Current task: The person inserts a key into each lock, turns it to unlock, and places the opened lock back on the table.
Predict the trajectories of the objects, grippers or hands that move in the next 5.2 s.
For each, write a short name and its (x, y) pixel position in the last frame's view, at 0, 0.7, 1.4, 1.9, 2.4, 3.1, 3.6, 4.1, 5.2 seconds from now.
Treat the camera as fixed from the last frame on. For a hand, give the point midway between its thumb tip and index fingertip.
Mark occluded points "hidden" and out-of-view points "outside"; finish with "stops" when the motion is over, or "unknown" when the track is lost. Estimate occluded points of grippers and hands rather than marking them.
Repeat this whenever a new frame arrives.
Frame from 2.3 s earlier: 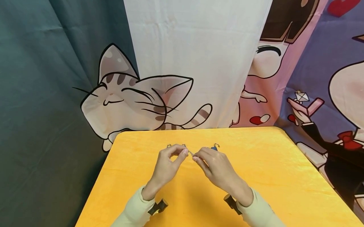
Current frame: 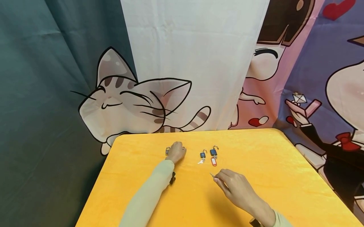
small blue padlock: hidden hidden (188, 148) (187, 141) (188, 139) (187, 139) (186, 140) (184, 143) (188, 148)
small key on a ring: (212, 175) (214, 175) (218, 169) (217, 160) (212, 152) (199, 148) (193, 149) (190, 150) (193, 152)
left hand: (183, 150) (184, 152) (189, 149) (190, 142) (190, 139) (188, 139) (185, 139) (183, 140) (187, 146)
right hand: (214, 182) (216, 182) (219, 175) (219, 167) (214, 160) (201, 156) (194, 156) (191, 157) (191, 158)

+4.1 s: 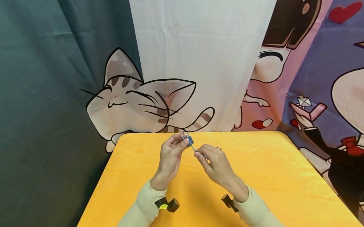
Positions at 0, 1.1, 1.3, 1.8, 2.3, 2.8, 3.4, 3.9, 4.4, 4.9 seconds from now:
small blue padlock: (189, 140) (192, 145) (193, 145) (193, 146) (193, 147) (193, 147) (192, 147) (190, 149) (191, 154) (189, 160)
small key on a ring: (194, 149) (196, 151) (196, 152) (197, 152) (197, 153) (197, 153) (195, 155) (193, 158) hidden hidden
left hand: (187, 140) (191, 145) (192, 145) (194, 147) (195, 148) (195, 148) (193, 150) (193, 153) (193, 157) (191, 162)

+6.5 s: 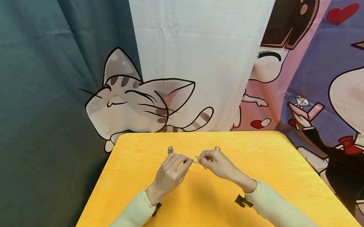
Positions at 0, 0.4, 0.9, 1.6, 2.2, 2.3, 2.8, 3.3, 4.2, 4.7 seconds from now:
small blue padlock: (191, 161) (191, 161) (187, 156) (188, 149) (191, 153) stops
left hand: (190, 163) (190, 164) (188, 159) (190, 150) (192, 152) (192, 153) (192, 155) (190, 156) (191, 149) (184, 154)
right hand: (200, 164) (200, 164) (201, 151) (198, 170) (195, 183) (194, 185) (194, 187) (197, 187) (201, 173) (196, 158)

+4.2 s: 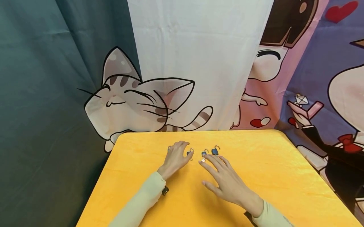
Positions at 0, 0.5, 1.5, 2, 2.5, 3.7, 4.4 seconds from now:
bunch of silver keys: (169, 163) (169, 163) (169, 163) (169, 163) (171, 164) (171, 163) (179, 150)
left hand: (191, 148) (184, 154) (174, 162) (172, 166) (172, 169) (172, 170) (172, 163)
right hand: (200, 173) (196, 157) (176, 149) (171, 153) (169, 161) (170, 163) (179, 153)

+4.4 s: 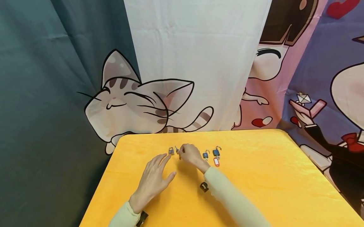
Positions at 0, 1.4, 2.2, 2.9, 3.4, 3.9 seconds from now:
bunch of silver keys: (179, 152) (200, 147) (195, 158) (193, 162) stops
left hand: (172, 165) (189, 149) (192, 154) stops
right hand: (179, 155) (201, 149) (198, 159) (196, 160) (196, 155) (190, 160)

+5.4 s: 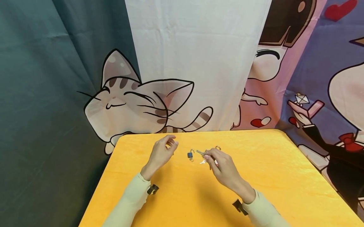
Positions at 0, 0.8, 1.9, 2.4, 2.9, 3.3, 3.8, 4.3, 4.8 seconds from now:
bunch of silver keys: (204, 154) (211, 157) (211, 161) (211, 161) (213, 161) (214, 158) (214, 152) (212, 148) (210, 146)
silver padlock: hidden hidden (172, 150) (173, 151) (173, 151) (174, 146) (179, 137) (184, 134) (186, 132)
left hand: (177, 141) (171, 146) (170, 153) (170, 154) (172, 155) (174, 147) (180, 139) (185, 135) (187, 134)
right hand: (204, 158) (212, 162) (212, 164) (212, 165) (214, 164) (215, 162) (215, 157) (213, 153) (210, 151)

